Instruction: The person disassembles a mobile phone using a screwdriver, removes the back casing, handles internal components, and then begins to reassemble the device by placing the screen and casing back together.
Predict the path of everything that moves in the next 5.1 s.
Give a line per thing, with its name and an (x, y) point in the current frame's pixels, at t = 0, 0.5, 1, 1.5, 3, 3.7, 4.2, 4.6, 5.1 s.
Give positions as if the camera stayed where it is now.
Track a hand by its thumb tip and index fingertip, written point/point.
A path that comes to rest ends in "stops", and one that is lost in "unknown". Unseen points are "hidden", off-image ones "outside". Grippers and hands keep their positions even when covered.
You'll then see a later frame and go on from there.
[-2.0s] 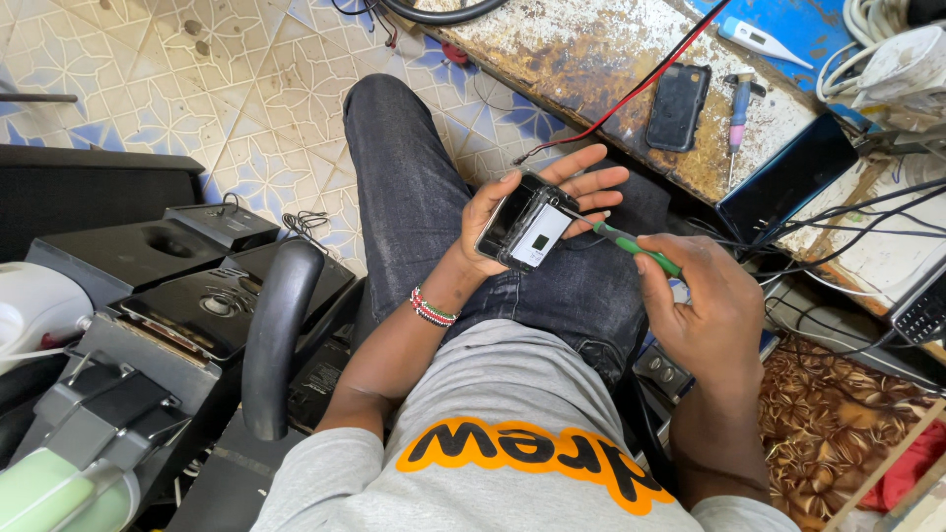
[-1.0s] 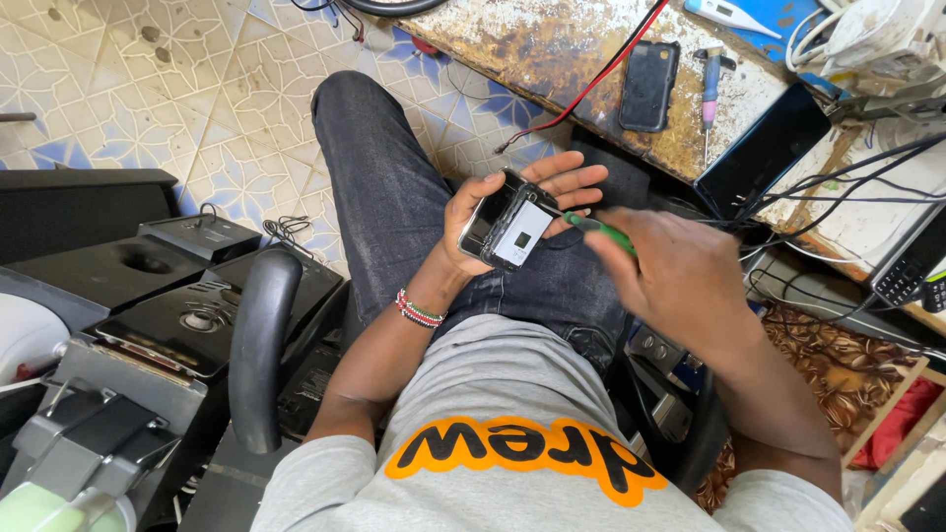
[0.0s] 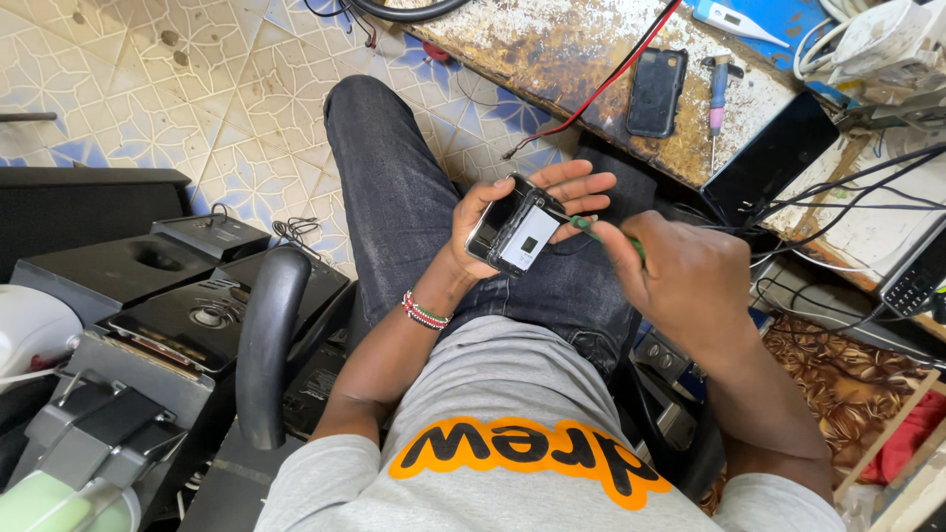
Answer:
black slider phone: (516, 225) (520, 225) (512, 223) (520, 238) (529, 169) (518, 165) stops
green-handled screwdriver: (591, 226) (601, 240) (612, 225) (599, 230) (725, 148) (668, 210) (647, 209) (637, 202) (634, 200)
left hand: (506, 185)/(591, 164) (505, 186)/(591, 155) (501, 186)/(588, 155) (505, 190)/(595, 156) (564, 184)/(559, 148) (552, 177)/(551, 142) (546, 174)/(544, 142) (547, 177)/(542, 145) (553, 180)/(546, 143)
right hand: (600, 227)/(634, 234) (609, 234)/(615, 227) (648, 232)/(645, 216) (558, 233)/(569, 206) (716, 165)/(719, 161) (695, 211)/(687, 206) (674, 210)/(671, 203) (669, 204)/(668, 198) (662, 208)/(666, 200)

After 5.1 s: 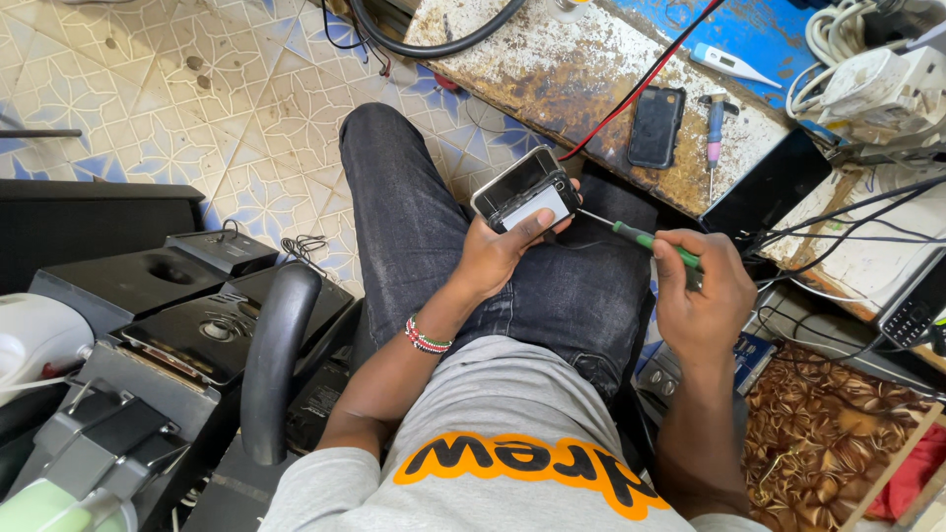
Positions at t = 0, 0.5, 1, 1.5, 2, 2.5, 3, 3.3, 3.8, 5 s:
black slider phone: (525, 197) (527, 197) (521, 195) (521, 196) (525, 197) (523, 193) (521, 194) (523, 192) (523, 197) (541, 224)
green-handled screwdriver: (637, 235) (614, 242) (608, 233) (610, 237) (612, 237) (685, 187) (570, 46) stops
black phone back cover: (656, 127) (656, 127) (656, 127) (656, 127) (656, 127) (656, 127) (656, 127) (655, 123) (705, 157) (541, 261)
left hand: (560, 209)/(554, 175) (578, 209)/(568, 190) (573, 201)/(560, 195) (568, 200)/(559, 198) (569, 210)/(558, 195) (554, 211)/(559, 172) (552, 202)/(552, 180) (544, 196)/(550, 174) (475, 180)/(548, 168) (505, 193)/(565, 207)
right hand: (663, 238)/(667, 231) (622, 266)/(629, 247) (629, 239)/(650, 249) (619, 256)/(629, 246) (625, 245)/(646, 250) (695, 199)/(697, 185) (610, 137)/(622, 73) (610, 182)/(648, 134) (728, 181)/(728, 174) (523, 253)/(521, 225)

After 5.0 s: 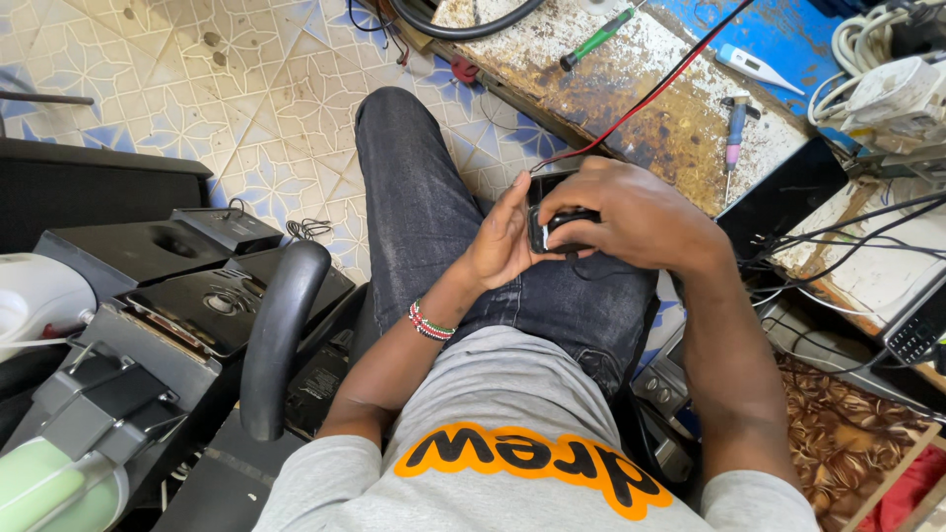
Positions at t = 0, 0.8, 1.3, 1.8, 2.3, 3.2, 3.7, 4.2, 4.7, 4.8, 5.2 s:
black slider phone: (557, 210) (564, 197) (570, 200) (573, 201) (588, 199) (594, 219) (600, 213) (596, 220) (592, 212) (587, 206) (586, 206)
black phone back cover: (573, 225) (559, 202) (570, 201) (570, 201) (589, 196) (590, 209) (591, 206) (590, 211) (587, 208) (585, 201) (585, 200)
left hand: (523, 177)/(581, 196) (575, 218)/(579, 186) (575, 218)/(578, 194) (579, 215)/(581, 195) (573, 207)/(582, 194) (580, 235)/(583, 207) (589, 242)/(594, 206) (579, 237)/(584, 204) (581, 228)/(588, 208) (574, 221)/(581, 206) (569, 217)/(576, 201)
right hand: (539, 236)/(538, 209) (637, 187)/(637, 178) (608, 224)/(609, 210) (605, 230)/(614, 209) (610, 225)/(620, 213) (615, 234)/(606, 227) (622, 225)/(609, 227) (602, 236)/(618, 205) (600, 237)/(619, 217) (597, 238)/(605, 223) (608, 237)/(601, 232)

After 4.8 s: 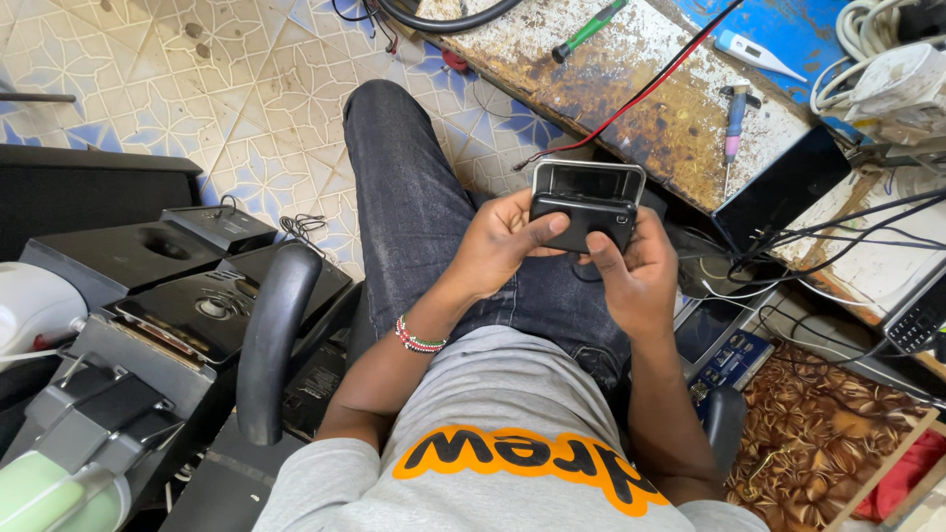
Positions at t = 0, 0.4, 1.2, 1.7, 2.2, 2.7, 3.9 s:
black slider phone: (585, 205) (584, 205) (560, 242) (564, 242) (576, 225) (573, 259) (586, 235)
black phone back cover: (582, 225) (580, 224) (570, 257) (572, 257) (581, 240) (577, 265) (577, 239)
left hand: (572, 223)/(579, 206) (567, 219)/(573, 201) (563, 260)/(572, 228) (565, 265)/(575, 229) (560, 252)/(570, 200) (583, 298)/(602, 272) (565, 214)/(570, 173)
right hand: (596, 238)/(604, 222) (608, 238)/(600, 232) (584, 268)/(600, 249) (589, 264)/(600, 254) (621, 230)/(613, 228) (590, 256)/(597, 231) (592, 252)/(602, 223)

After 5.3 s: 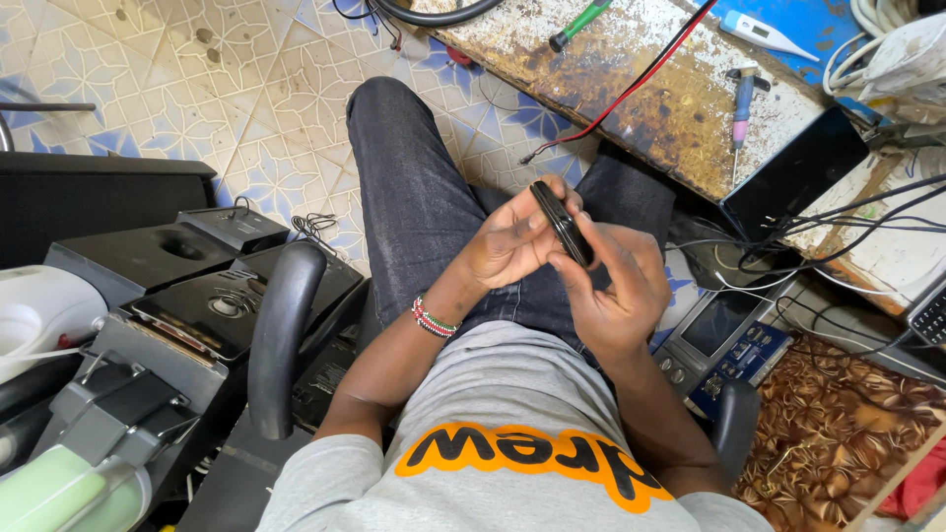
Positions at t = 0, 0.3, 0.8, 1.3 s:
black slider phone: (563, 223) (556, 220) (572, 198) (594, 210)
left hand: (546, 217)/(562, 192) (540, 209)/(562, 180) (550, 199)/(567, 168) (568, 214)/(586, 178)
right hand: (556, 249)/(591, 215) (549, 255)/(590, 215) (589, 230)/(616, 202) (639, 217)/(636, 190)

